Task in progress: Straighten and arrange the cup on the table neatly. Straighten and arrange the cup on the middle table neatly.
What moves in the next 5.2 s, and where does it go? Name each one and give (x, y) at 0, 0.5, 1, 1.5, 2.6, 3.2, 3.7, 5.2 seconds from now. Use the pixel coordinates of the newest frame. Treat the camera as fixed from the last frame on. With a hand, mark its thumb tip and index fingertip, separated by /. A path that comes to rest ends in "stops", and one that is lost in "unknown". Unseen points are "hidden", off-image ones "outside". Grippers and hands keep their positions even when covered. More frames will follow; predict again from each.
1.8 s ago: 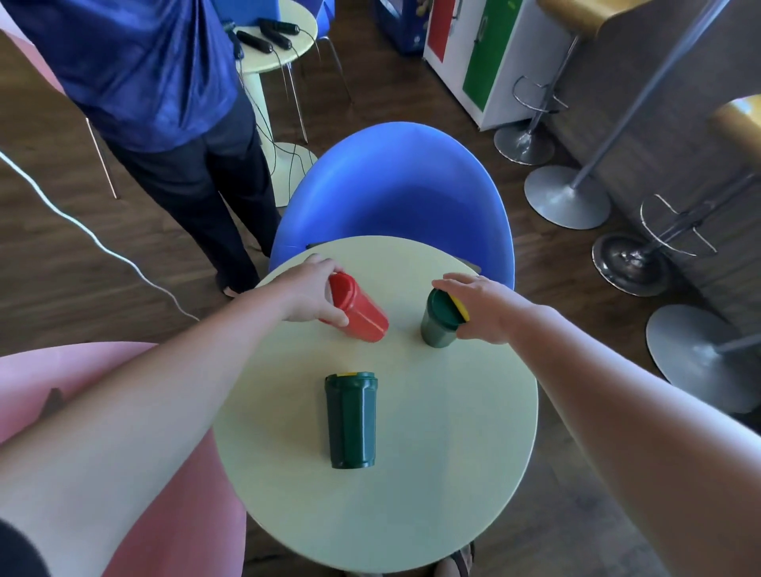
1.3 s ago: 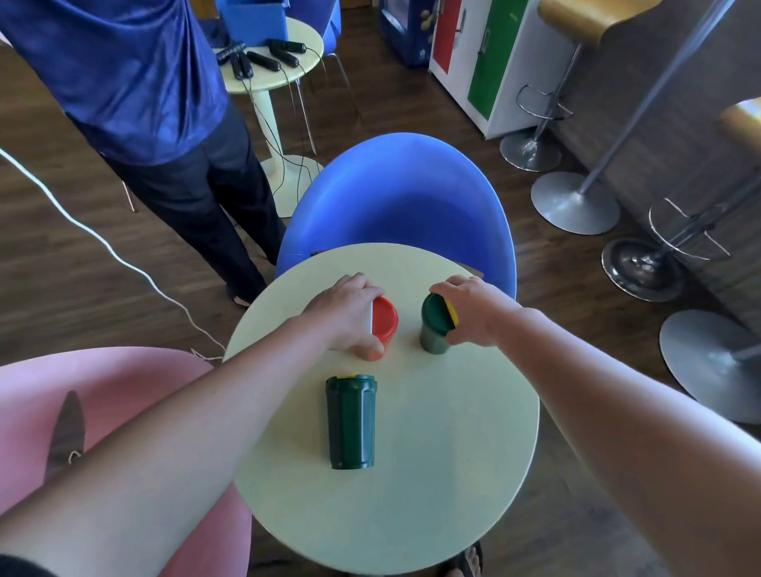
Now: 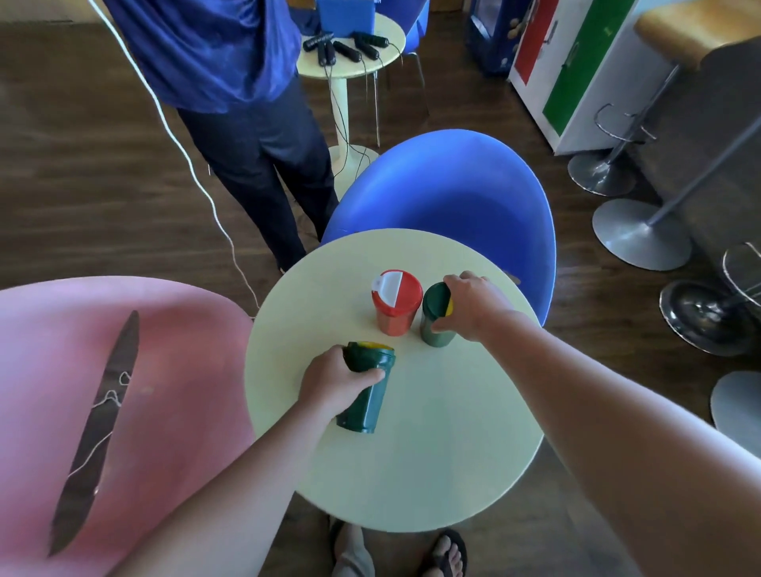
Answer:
green cup with yellow lid flap: (438, 314) (438, 317) (440, 316) (442, 315) (446, 317) (476, 334) hidden hidden
green cup with yellow lid flap: (365, 388) (366, 373) (371, 376) (400, 365) (405, 347) (428, 365) hidden hidden
left hand: (382, 373)/(361, 367) (380, 406)/(344, 356) (375, 369)/(369, 347) (394, 357)/(384, 350) (389, 313)/(358, 317) (648, 286)/(641, 246) outside outside
right hand: (432, 326)/(449, 292) (431, 327)/(448, 294) (432, 326)/(449, 294) (441, 330)/(447, 283) (445, 337)/(452, 276) (652, 336)/(707, 284) outside outside

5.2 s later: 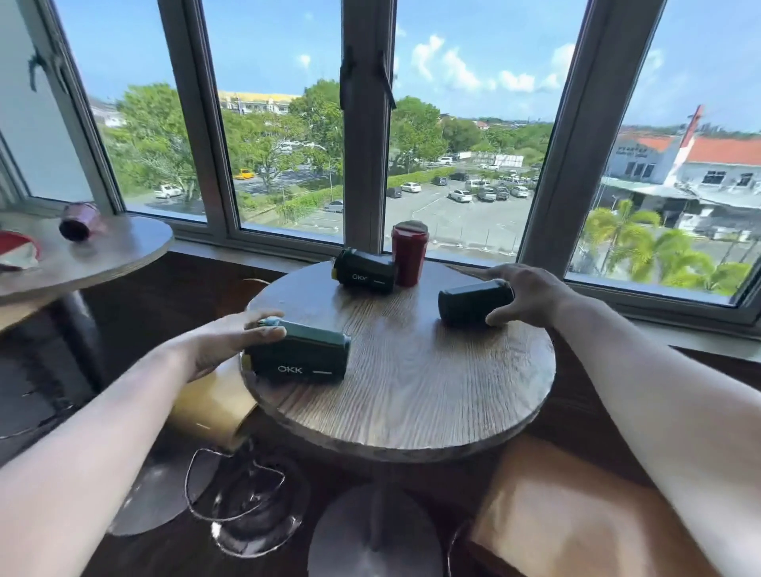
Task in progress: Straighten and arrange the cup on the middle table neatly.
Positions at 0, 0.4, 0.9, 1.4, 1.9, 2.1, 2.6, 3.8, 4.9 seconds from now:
green OKK cup with yellow lid flap: (298, 353) (298, 350) (373, 288) (381, 290) (381, 289) stops
green OKK cup with yellow lid flap: (474, 303) (473, 304) (474, 302) (476, 300) (465, 295) (445, 286) (432, 288) stops
red cup with white lid flap: (409, 253) (409, 253) (409, 253) (409, 253) (409, 253) (409, 253) (409, 253) (409, 250) (442, 258)
left hand: (286, 339)/(290, 319) (277, 341)/(291, 328) (390, 280)/(383, 256) (405, 281)/(389, 241) (397, 274)/(373, 248) (394, 274)/(373, 248) (393, 275)/(376, 248) (386, 273)/(388, 245) (381, 276)/(386, 245)
right hand: (484, 324)/(485, 274) (498, 316)/(482, 280) (497, 315)/(481, 282) (489, 308)/(488, 272) (478, 304)/(480, 277) (452, 287)/(450, 247) (422, 276)/(429, 240) (413, 226)/(419, 212) (442, 254)/(437, 230)

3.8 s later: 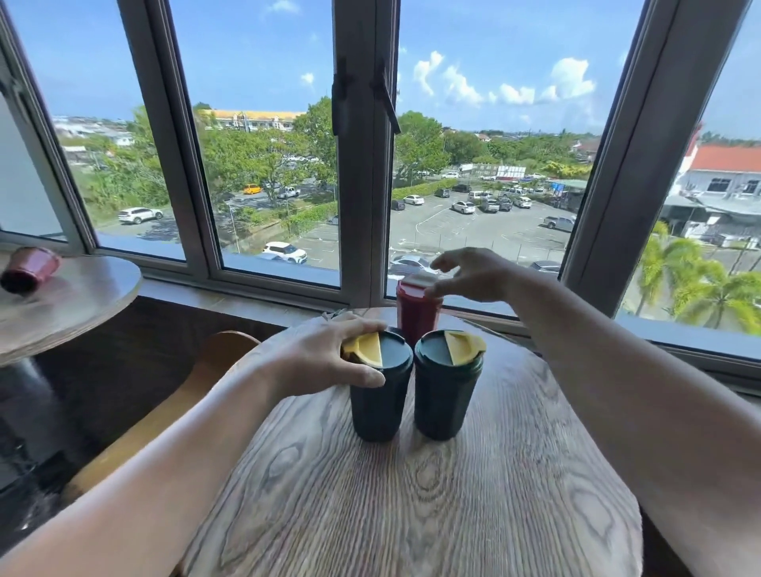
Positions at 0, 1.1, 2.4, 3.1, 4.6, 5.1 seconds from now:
green OKK cup with yellow lid flap: (337, 316) (337, 316) (337, 318) (441, 342) (451, 440) (450, 440)
red cup with white lid flap: (419, 308) (459, 316) (460, 317) (473, 335) (421, 318) (415, 326)
left hand: (390, 379)/(392, 324) (382, 380)/(389, 322) (327, 318)/(338, 285) (436, 346)/(414, 280) (467, 431)/(420, 380) (469, 430)/(421, 376)
right hand: (425, 291)/(432, 268) (464, 326)/(455, 288) (464, 327)/(456, 286) (468, 333)/(456, 290) (421, 299)/(410, 289) (406, 309)/(392, 302)

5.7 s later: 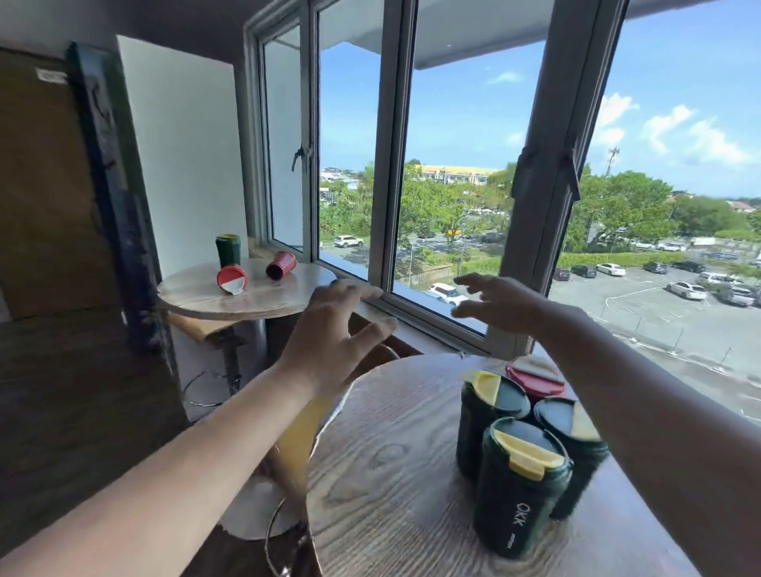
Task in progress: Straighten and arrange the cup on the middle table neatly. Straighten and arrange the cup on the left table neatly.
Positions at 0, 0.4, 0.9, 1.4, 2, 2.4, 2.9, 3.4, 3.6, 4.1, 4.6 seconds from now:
green cup with yellow lid flap: (228, 250) (228, 250) (228, 250) (228, 250) (225, 249) (231, 244) (248, 253) stops
red cup with white lid flap: (281, 265) (281, 265) (281, 265) (281, 265) (281, 265) (279, 265) (278, 261) (283, 258) (282, 257) (275, 255) (267, 255)
left hand: (392, 320)/(384, 295) (232, 275)/(239, 257) (197, 262)/(196, 249) (210, 243)/(208, 231) (227, 254)/(226, 242) (234, 246)/(235, 243) (253, 257)/(250, 249) (245, 251)/(251, 246) (242, 247)/(249, 237) (244, 245)/(248, 235) (249, 249)/(247, 238)
right hand: (451, 311)/(453, 281) (296, 275)/(311, 250) (251, 257)/(256, 240) (259, 238)/(270, 231) (271, 251)/(284, 260) (271, 259)/(286, 264) (269, 256)/(282, 259) (273, 265)/(291, 247) (276, 256)/(294, 241) (268, 252)/(287, 237) (254, 249)/(281, 239)

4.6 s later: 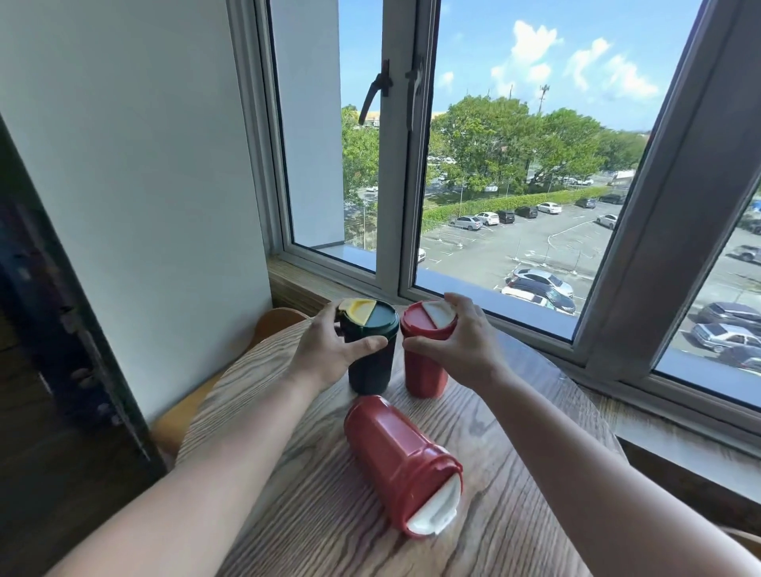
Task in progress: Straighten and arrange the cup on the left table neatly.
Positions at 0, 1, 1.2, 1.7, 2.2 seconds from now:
green cup with yellow lid flap: (370, 346) (413, 352) stops
red OKK cup with white lid flap: (403, 465) (404, 458) (403, 456) (405, 401) (400, 395)
left hand: (382, 341)/(360, 307) (446, 517)/(402, 465) (419, 502)/(403, 469) (405, 375)/(398, 367) (425, 356)/(393, 354)
right hand: (405, 344)/(443, 297) (424, 334)/(436, 298) (424, 334)/(436, 302) (426, 336)/(436, 297) (433, 337)/(436, 297)

